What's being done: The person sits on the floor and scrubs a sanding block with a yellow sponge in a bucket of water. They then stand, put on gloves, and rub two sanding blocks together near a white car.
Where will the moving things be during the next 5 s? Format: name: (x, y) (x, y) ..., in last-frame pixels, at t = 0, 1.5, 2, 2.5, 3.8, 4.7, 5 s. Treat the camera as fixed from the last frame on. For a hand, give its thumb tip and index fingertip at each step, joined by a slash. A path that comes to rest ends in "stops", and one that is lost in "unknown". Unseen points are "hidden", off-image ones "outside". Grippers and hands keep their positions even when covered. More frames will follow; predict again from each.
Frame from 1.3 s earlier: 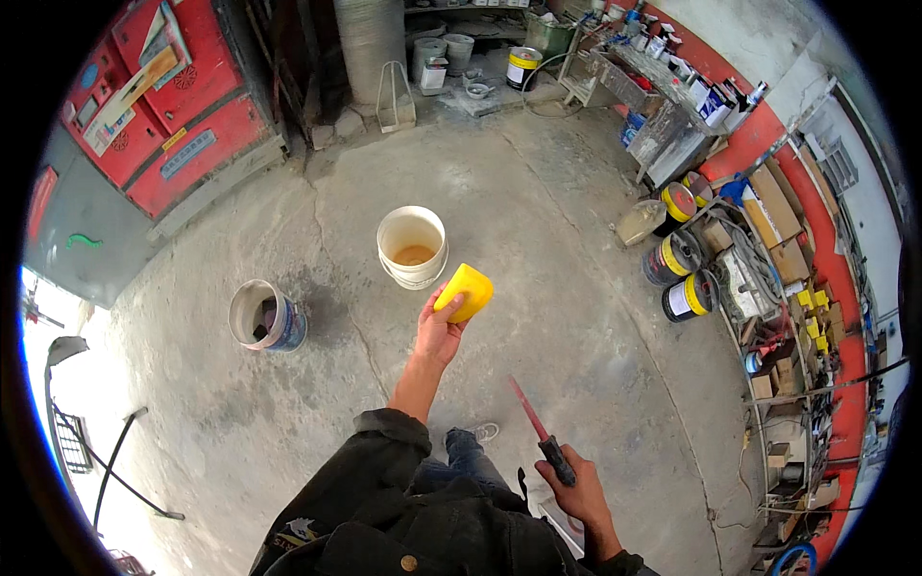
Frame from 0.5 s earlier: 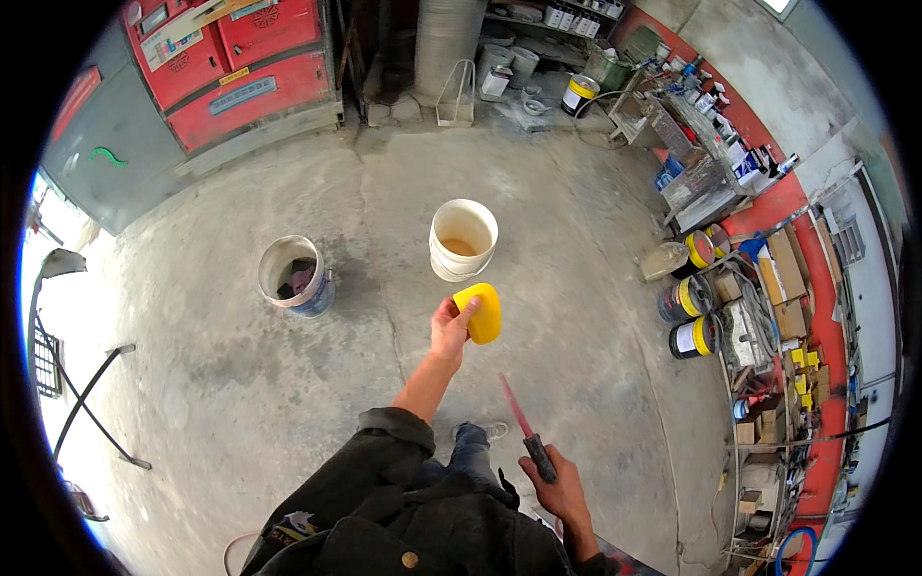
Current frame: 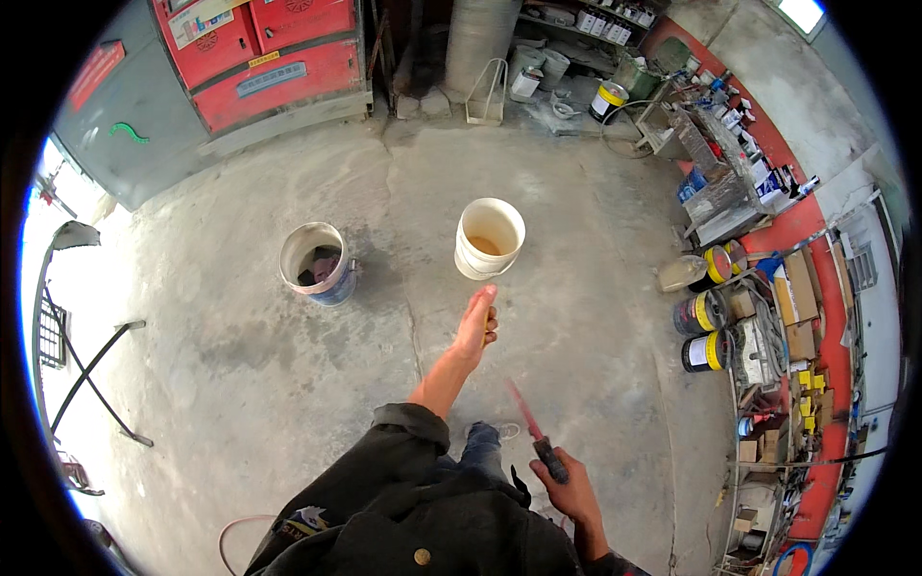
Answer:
yellow plastic sanding block: hidden (524, 329) (482, 318) (464, 323) (470, 280) (577, 290) (627, 310)
black air blow gun with red nozzle: (546, 454) (551, 429) (542, 449) (535, 449) (550, 455) (673, 496) outside
left hand: (494, 295)/(495, 289) (526, 337)/(523, 306) (476, 308)/(486, 314) (459, 315)/(470, 316) (479, 286)/(475, 278) (607, 305)/(608, 294) (658, 325)/(657, 316)
right hand: (531, 462)/(544, 467) (536, 437)/(552, 449) (524, 459)/(540, 462) (517, 459)/(535, 461) (540, 464)/(539, 467) (675, 488)/(666, 481) outside/(735, 573)

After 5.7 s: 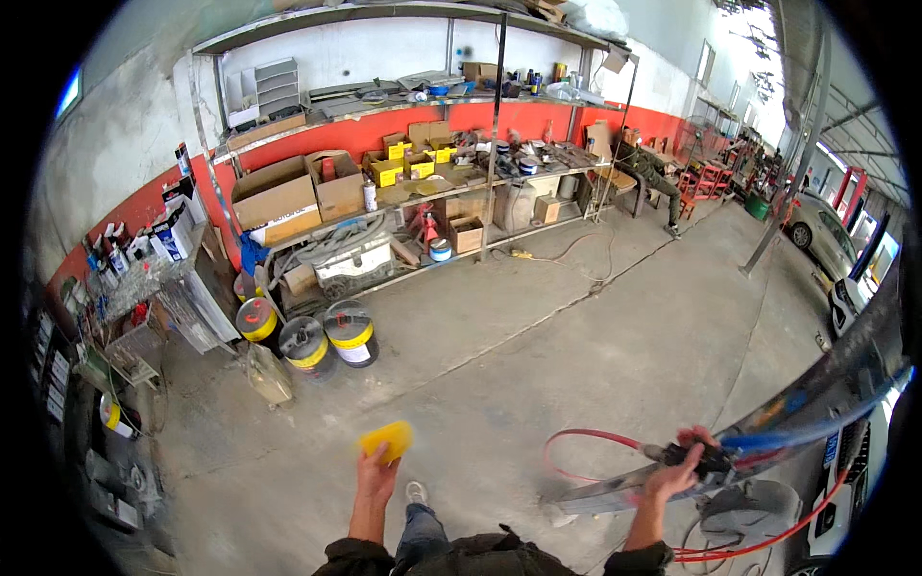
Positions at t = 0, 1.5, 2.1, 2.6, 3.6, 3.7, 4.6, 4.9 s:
yellow plastic sanding block: (386, 441) (337, 122) (342, 119) (342, 120) (342, 120) (342, 120) hidden hidden
left hand: (383, 445)/(379, 435) (333, 124)/(333, 126) (338, 122)/(335, 125) (327, 177)/(332, 182) (414, 147)/(410, 147) (424, 124)/(420, 122) (519, 172)/(522, 176) (544, 187)/(548, 192)
right hand: (699, 445)/(702, 434) (497, 182)/(496, 184) (466, 89)/(464, 89) (450, 61)/(450, 62) (427, 86)/(427, 81) (437, 93)/(436, 87) (528, 186)/(528, 183) (553, 215)/(549, 210)

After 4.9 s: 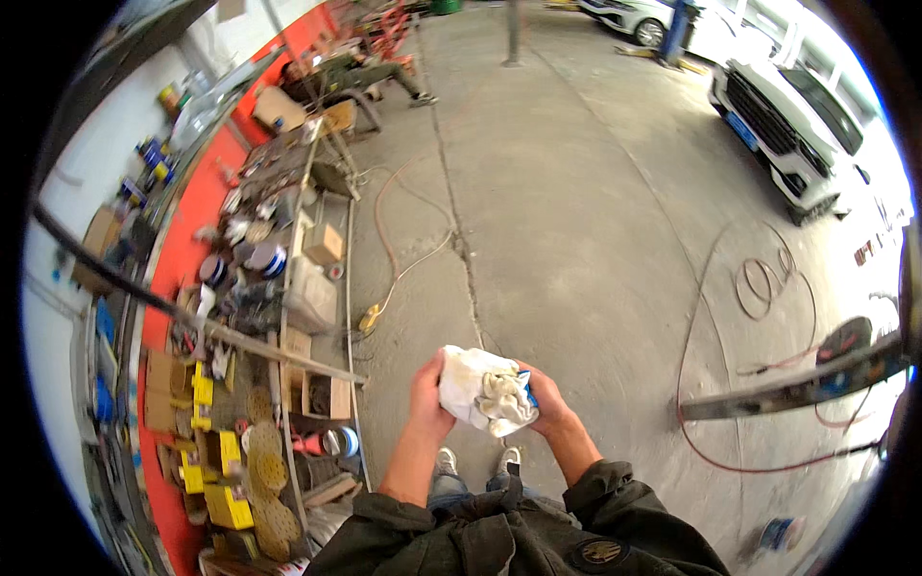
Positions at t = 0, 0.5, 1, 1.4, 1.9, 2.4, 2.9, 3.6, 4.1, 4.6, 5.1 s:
left hand: (437, 353)/(454, 350) (465, 356)/(474, 363) (513, 438)/(518, 425) (513, 426)/(520, 411) (519, 422)/(520, 409) (516, 432)/(517, 425) (490, 377)/(489, 378) (519, 361)/(540, 346) (522, 350)/(552, 338) (496, 323)/(540, 303) (478, 353)/(503, 373)
right hand: (510, 369)/(491, 366) (563, 381)/(544, 387) (555, 406)/(545, 405) (514, 437)/(545, 418) (509, 440)/(513, 446) (517, 426)/(520, 434) (478, 438)/(487, 444) (476, 446)/(486, 450) (469, 445)/(481, 452) (476, 457)/(487, 458) (507, 450)/(493, 450)

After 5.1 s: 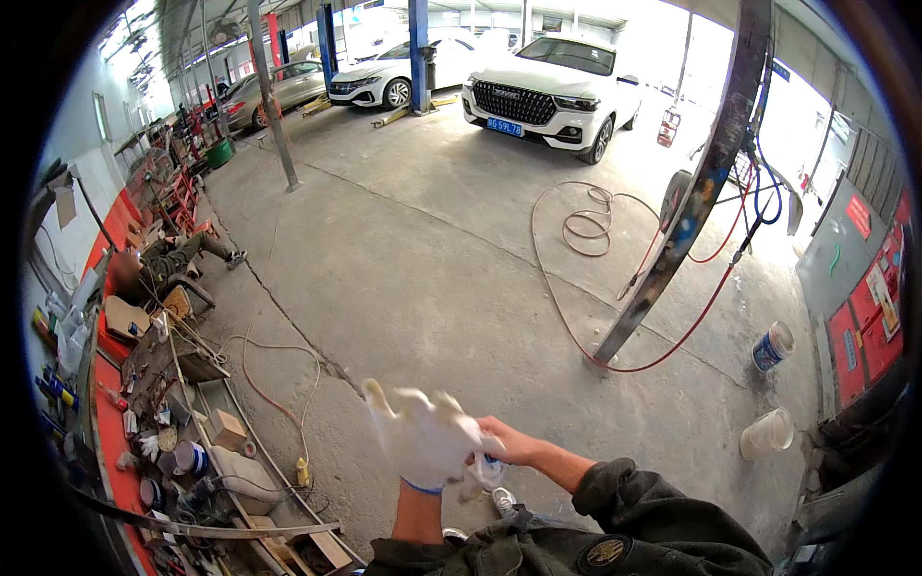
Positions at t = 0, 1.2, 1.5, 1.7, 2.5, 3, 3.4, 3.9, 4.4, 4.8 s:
left hand: (378, 397)/(395, 383) (353, 356)/(389, 317) (350, 366)/(369, 334) (366, 383)/(378, 356) (441, 423)/(438, 417) (426, 420)/(423, 411) (470, 429)/(460, 450) (451, 438)/(441, 450) (449, 446)/(433, 454) (507, 442)/(486, 452)
right hand: (454, 451)/(448, 462) (428, 456)/(433, 439) (415, 439)/(411, 425) (424, 454)/(422, 444) (466, 421)/(447, 411) (484, 408)/(471, 409) (467, 436)/(462, 427) (462, 444)/(461, 433) (459, 433)/(465, 440) (507, 379)/(490, 390)

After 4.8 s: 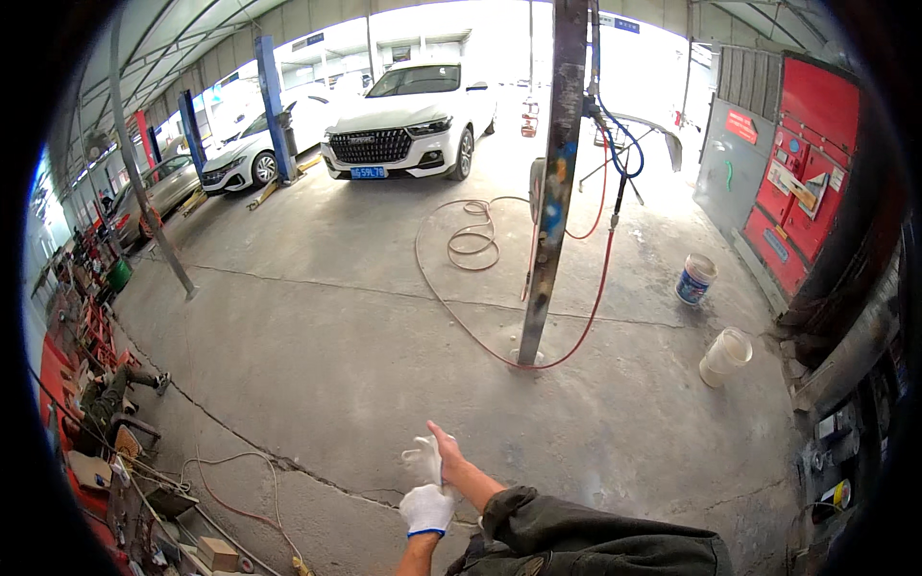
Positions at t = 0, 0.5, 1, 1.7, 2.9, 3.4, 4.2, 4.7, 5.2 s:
left hand: (449, 483)/(435, 498) (400, 470)/(392, 478) (408, 455)/(398, 465) (426, 472)/(414, 481) (387, 460)/(380, 445) (360, 447)/(328, 438) (329, 500)/(327, 500) outside outside
right hand: (427, 424)/(418, 439) (380, 465)/(397, 473) (411, 448)/(420, 456) (383, 461)/(384, 449) (370, 403)/(315, 430) (306, 380)/(298, 362) (268, 459)/(271, 453) outside/(170, 556) unknown

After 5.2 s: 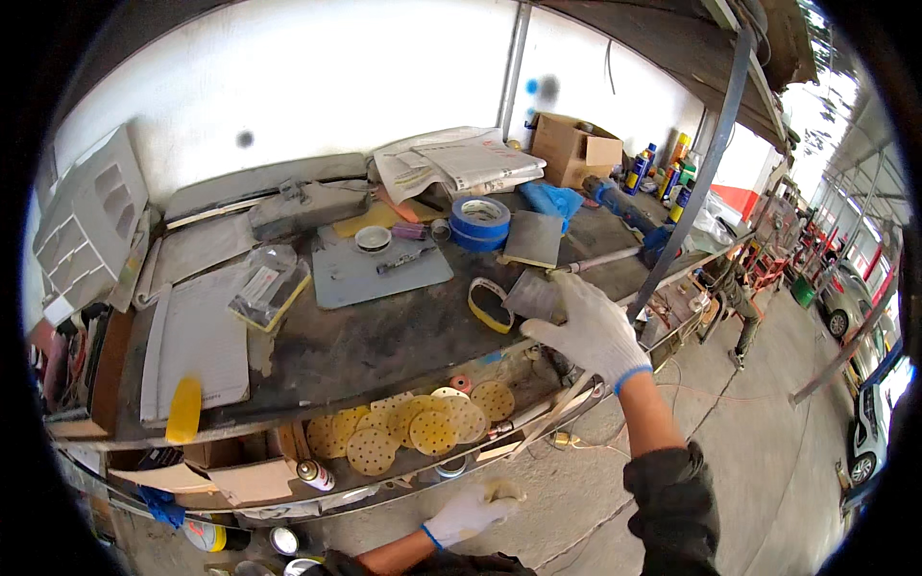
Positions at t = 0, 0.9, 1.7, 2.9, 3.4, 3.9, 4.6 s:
yellow plastic sanding block: (184, 409) (184, 409) (193, 408) outside hidden hidden hidden
dark gray sandpaper sheets: (536, 295) (569, 367) (314, 573) outside outside hidden hidden
left hand: (517, 506)/(521, 500) (566, 444)/(556, 409) (312, 572)/(298, 550) outside/(693, 573) outside unknown
right hand: (537, 327)/(563, 284) (617, 369)/(608, 356) (206, 410)/(178, 386) outside unknown

